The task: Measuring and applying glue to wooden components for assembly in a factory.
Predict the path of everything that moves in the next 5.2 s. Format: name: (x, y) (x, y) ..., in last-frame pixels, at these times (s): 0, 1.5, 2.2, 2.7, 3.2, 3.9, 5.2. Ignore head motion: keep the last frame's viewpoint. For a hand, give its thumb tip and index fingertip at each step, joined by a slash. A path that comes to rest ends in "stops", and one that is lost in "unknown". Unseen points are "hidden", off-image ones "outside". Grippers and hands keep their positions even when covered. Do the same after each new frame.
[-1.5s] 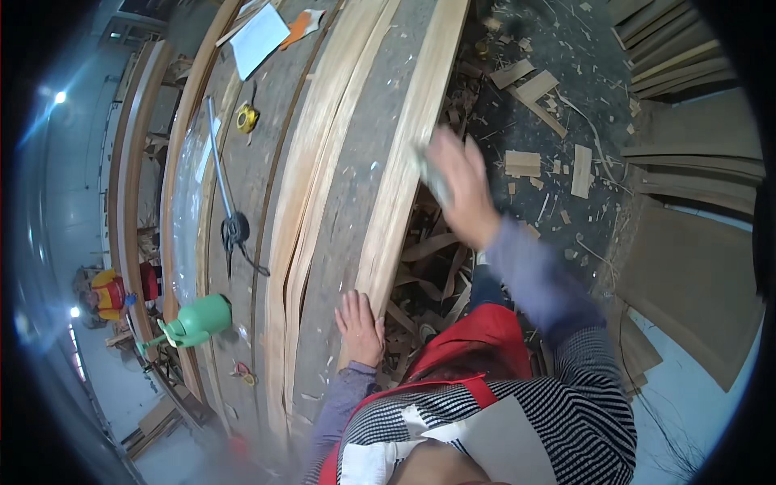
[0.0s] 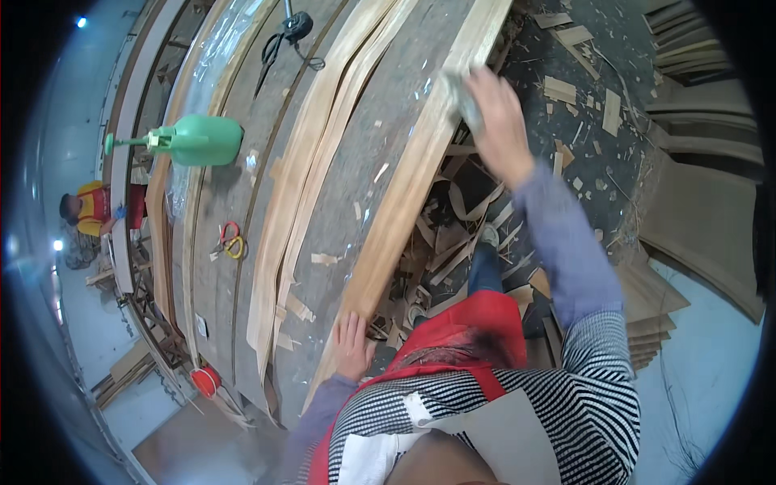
sanding block: (462, 99) (344, 324) (329, 382) (340, 423) (312, 422) (333, 350) (490, 33)
long veneered wooden plank: (410, 182) (350, 321) (322, 385) (322, 387) (323, 378) (345, 284) (475, 55)
left hand: (373, 346)/(361, 319) (323, 403)/(312, 390) (304, 417)/(309, 414) (309, 422)/(310, 419) (306, 420)/(303, 414) (320, 408)/(309, 399) (423, 166)/(410, 131)
right hand: (479, 111)/(469, 82) (358, 335)/(345, 326) (332, 386)/(330, 382) (347, 432)/(339, 426) (321, 427)/(318, 419) (331, 351)/(343, 344) (490, 48)/(496, 23)

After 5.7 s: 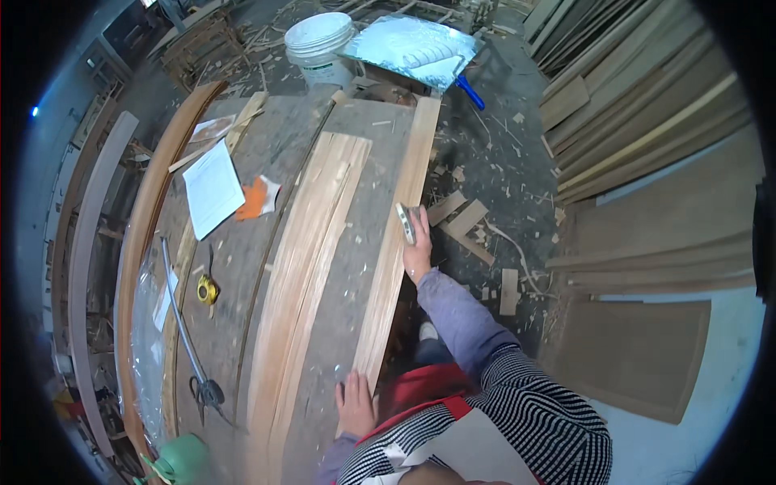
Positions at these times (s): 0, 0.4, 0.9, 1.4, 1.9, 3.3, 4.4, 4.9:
sanding block: (406, 223) (447, 137) (391, 207) (395, 102) (428, 113) (357, 432) outside outside
long veneered wooden plank: (384, 291) (404, 258) (406, 230) (409, 245) (402, 275) (346, 449) outside outside
left hand: (376, 400)/(361, 379) (371, 408)/(358, 396) (401, 312)/(403, 315) (403, 278)/(406, 272) (402, 278)/(408, 270) (360, 425)/(363, 416) outside outside
right hand: (409, 236)/(410, 212) (443, 148)/(443, 139) (407, 233)/(389, 237) (410, 111)/(392, 116) (436, 113)/(424, 121) (365, 405)/(347, 416) outside outside

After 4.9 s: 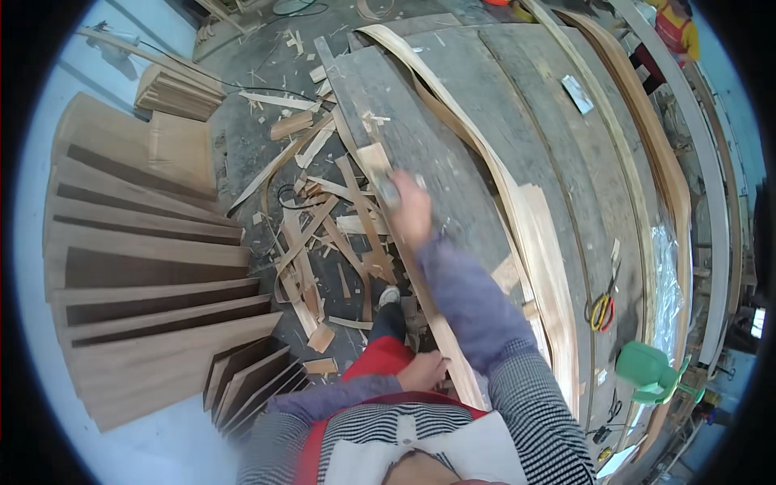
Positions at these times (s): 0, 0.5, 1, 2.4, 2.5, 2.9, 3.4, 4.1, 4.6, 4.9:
sanding block: (386, 188) (391, 175) (475, 400) outside outside outside outside stops
long veneered wooden plank: (446, 339) (430, 323) (520, 445) outside outside outside outside hidden outside outside
left hand: (450, 362)/(447, 362) (453, 362)/(449, 370) (435, 339)/(435, 345) (496, 462)/(488, 460) (498, 459)/(491, 459) (495, 463)/(491, 464) (500, 452)/(497, 447) outside unknown
right hand: (401, 204)/(393, 176) (395, 177)/(391, 159) (479, 416)/(482, 402) outside outside outside outside outside outside outside

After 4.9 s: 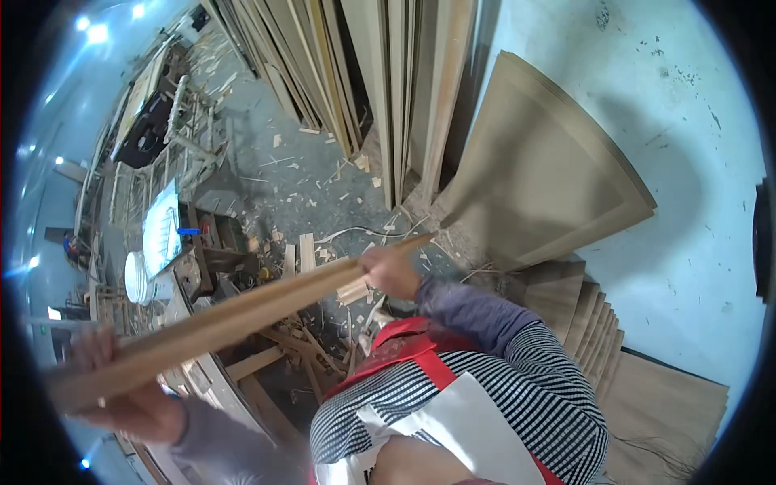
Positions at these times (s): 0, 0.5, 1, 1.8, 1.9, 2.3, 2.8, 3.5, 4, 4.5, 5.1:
long veneered wooden plank: (249, 313) (410, 34) outside outside outside outside outside outside outside hidden hidden
bundle of long wooden strips: hidden hidden (319, 1) (319, 1) (319, 1) (319, 1) (319, 1) (319, 1) (319, 1) outside outside
left hand: (83, 412)/(74, 352) outside outside outside outside (346, 305)/(342, 310) (351, 402)/(351, 409) (288, 215)/(293, 221) (283, 82)/(286, 86) (313, 4)/(315, 3) outside
right hand: (363, 280)/(364, 273) (426, 182)/(429, 175) (453, 147)/(464, 143) (460, 138)/(465, 133) (463, 136)/(467, 129) (474, 127)/(475, 118) (377, 226)/(381, 226) (386, 171)/(397, 176) (342, 23)/(347, 28) outside/(360, 2) outside

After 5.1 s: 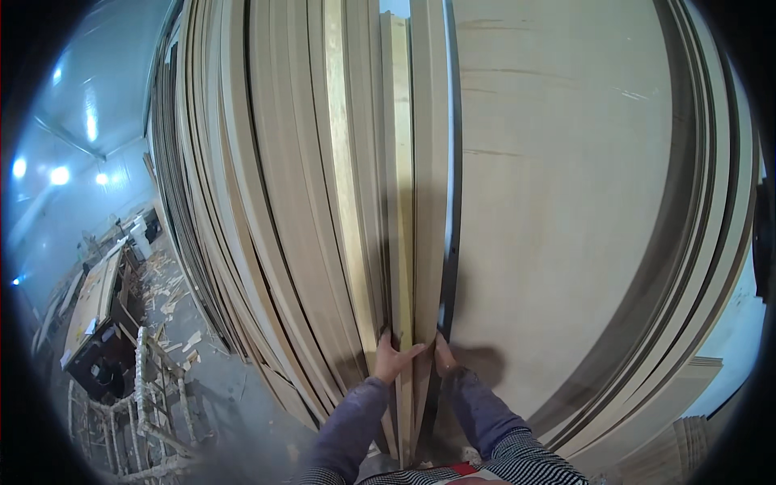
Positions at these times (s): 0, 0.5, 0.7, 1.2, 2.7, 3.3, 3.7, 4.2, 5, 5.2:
bundle of long wooden strips: (415, 242) (449, 230) (488, 236) (429, 260) (292, 331) (312, 352) (310, 346) (335, 325) (396, 309) (429, 294)
left hand: (423, 346)/(402, 328) (441, 362)/(418, 335) (459, 374)/(436, 336) (428, 383)/(417, 355) (354, 408)/(326, 396) (345, 407)/(322, 386) (363, 389)/(329, 369) (376, 377)/(333, 356) (405, 402)/(400, 379) (422, 398)/(409, 366)
right hand: (435, 330)/(420, 327) (459, 353)/(444, 346) (469, 354)/(449, 350) (439, 378)/(429, 370) (364, 426)/(357, 389) (366, 405)/(348, 374) (360, 406)/(351, 362) (367, 391)/(361, 350) (414, 380)/(402, 358) (418, 376)/(417, 348)

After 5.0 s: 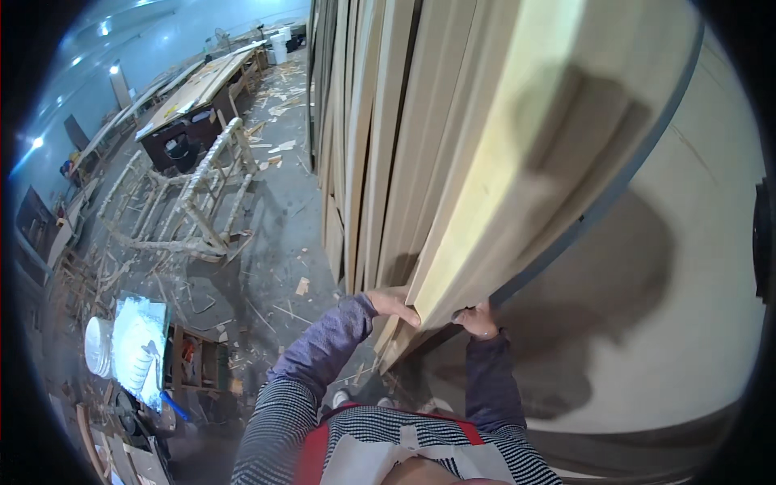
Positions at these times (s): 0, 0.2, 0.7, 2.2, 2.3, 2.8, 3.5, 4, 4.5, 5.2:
bundle of long wooden strips: (485, 230) (527, 242) (319, 281) outside hidden hidden hidden hidden hidden hidden
left hand: (419, 326)/(435, 299) (435, 339)/(452, 296) (326, 385)/(310, 332) unknown
right hand: (445, 313)/(452, 282) (451, 310)/(473, 283) (300, 378)/(326, 300) (130, 474)/(134, 467) (142, 480)/(150, 477) outside unknown

